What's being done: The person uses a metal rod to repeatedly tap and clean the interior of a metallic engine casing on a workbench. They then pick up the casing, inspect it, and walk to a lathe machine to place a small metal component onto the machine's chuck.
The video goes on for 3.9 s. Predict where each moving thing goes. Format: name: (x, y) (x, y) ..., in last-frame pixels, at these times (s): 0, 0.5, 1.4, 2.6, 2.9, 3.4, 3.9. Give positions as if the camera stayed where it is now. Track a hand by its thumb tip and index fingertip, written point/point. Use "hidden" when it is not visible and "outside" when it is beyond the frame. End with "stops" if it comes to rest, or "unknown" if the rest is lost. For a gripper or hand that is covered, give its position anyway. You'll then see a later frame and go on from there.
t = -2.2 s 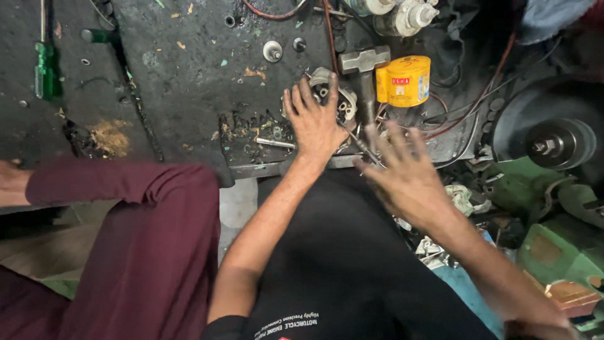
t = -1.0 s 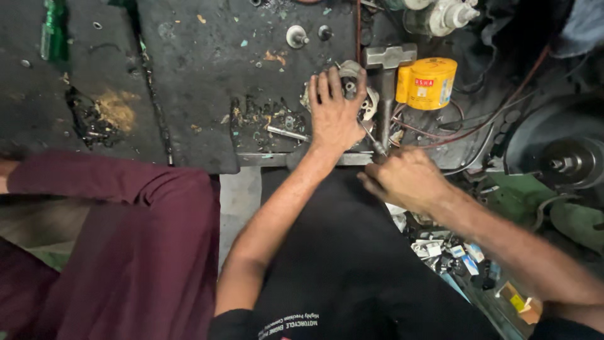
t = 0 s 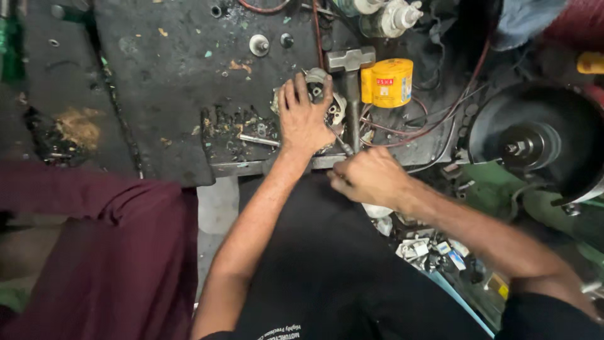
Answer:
T-handle metal rod tool: (344, 147) (351, 154) (352, 158) (352, 152) (347, 148) (356, 158) (351, 152)
right hand: (341, 175)/(343, 166) (362, 175)/(362, 157) (369, 157)/(366, 150) (356, 199)/(354, 180) (343, 171)/(341, 169) (363, 199)/(356, 177) (352, 158)/(348, 163)

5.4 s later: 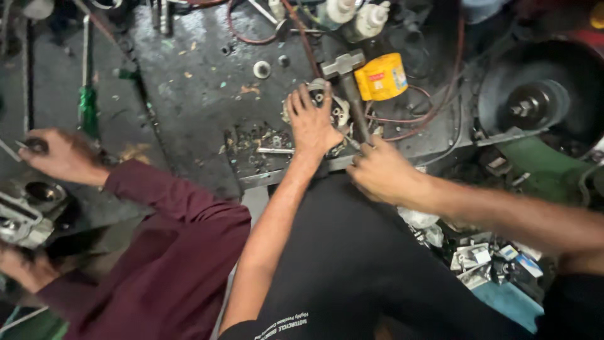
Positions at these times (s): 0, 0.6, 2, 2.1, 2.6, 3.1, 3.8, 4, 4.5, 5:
right hand: (361, 186)/(363, 173) (360, 153)/(355, 144) (364, 167)/(363, 142) (364, 176)/(361, 158) (360, 142)/(347, 149) (356, 167)/(363, 160) (353, 162)/(361, 155) (355, 148)/(355, 151) (348, 160)/(355, 153) (361, 146)/(353, 154)

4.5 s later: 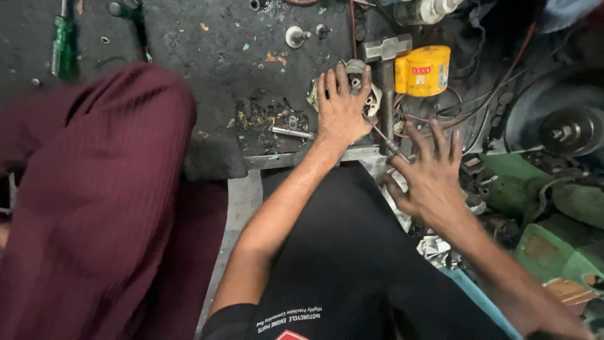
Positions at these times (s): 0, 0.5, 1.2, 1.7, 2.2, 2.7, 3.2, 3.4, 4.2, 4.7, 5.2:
metal engine casing (cylinder head): (346, 93) (346, 95) (342, 93) (351, 97) (359, 96) (359, 100) (322, 116) (320, 116) (334, 108) (330, 102) (329, 103)
T-handle metal rod tool: (391, 145) (390, 148) (406, 159) (489, 165) (443, 158) (468, 136) stops
small dark engine valve: (322, 31) (322, 31) (322, 31) (322, 31) (322, 31) (322, 31) (322, 31) (322, 31) (370, 78) (337, 98) hidden
left hand: (374, 117)/(366, 65) (374, 118)/(367, 65) (372, 118)/(364, 66) (378, 118)/(366, 66) (378, 118)/(367, 65) (378, 121)/(346, 65) (308, 130)/(286, 115) (308, 131)/(281, 122) (321, 124)/(307, 115) (321, 114)/(297, 107) (318, 118)/(289, 109)
right hand: (388, 164)/(395, 157) (406, 152)/(393, 158) (430, 145)/(424, 159) (474, 187)/(468, 191) (432, 172)/(435, 172) (449, 151)/(458, 143) (396, 124)/(395, 116) (354, 73)/(361, 48) (372, 85)/(378, 63) (359, 135)/(341, 109) (388, 174)/(382, 163)

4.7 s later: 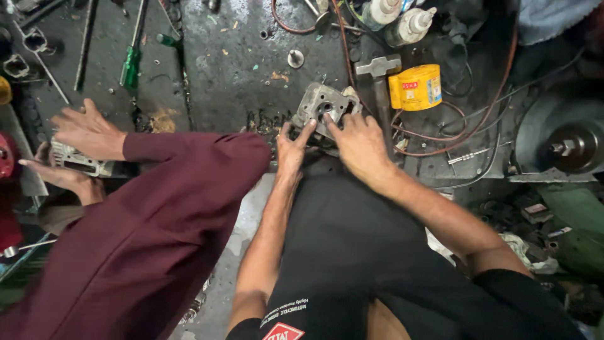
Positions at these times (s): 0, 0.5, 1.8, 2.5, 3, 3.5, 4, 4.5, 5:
small dark engine valve: (327, 108) hidden (329, 119) (333, 117) (335, 119) (333, 117) stops
left hand: (313, 122)/(299, 118) (315, 127)/(296, 122) (317, 131)/(296, 127) (321, 131)/(311, 125) (323, 132)/(308, 126) (322, 132)/(310, 127) (322, 132)/(308, 126) (322, 132)/(313, 124) (320, 132)/(307, 125)
right hand: (344, 141)/(326, 116) (373, 182)/(373, 173) (333, 126)/(338, 120) (337, 133)/(338, 123) (338, 134)/(336, 121) (335, 132)/(339, 119) (334, 131)/(343, 120) (328, 129)/(329, 112) (482, 32)/(499, 29)

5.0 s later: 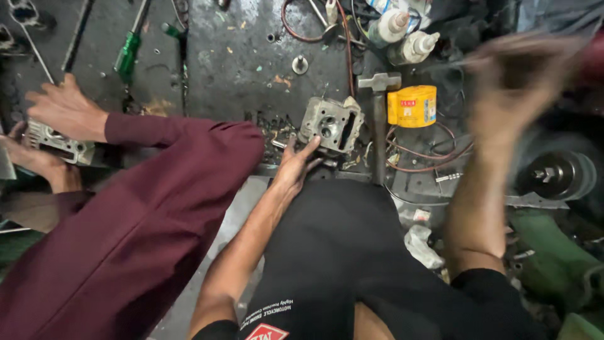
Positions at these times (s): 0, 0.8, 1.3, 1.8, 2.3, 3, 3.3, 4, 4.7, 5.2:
metal engine casing (cylinder head): (331, 126) (333, 126) (333, 127) (330, 129) (328, 116) (344, 103) (342, 102) (353, 108) stops
left hand: (318, 141)/(304, 133) (318, 141)/(301, 136) (318, 141)/(311, 133) (319, 141)/(316, 138) (337, 141)/(299, 96) (349, 123)/(331, 83) (352, 130)/(329, 82) (358, 138)/(341, 92) (356, 130)/(340, 85) (352, 134)/(342, 89)
right hand: (484, 62)/(499, 61) (334, 132)/(343, 128) (337, 141)/(336, 124) (331, 141)/(330, 128) (333, 92)/(336, 89) (349, 74)/(345, 78) (348, 73)/(342, 69) (356, 74)/(349, 73) stops

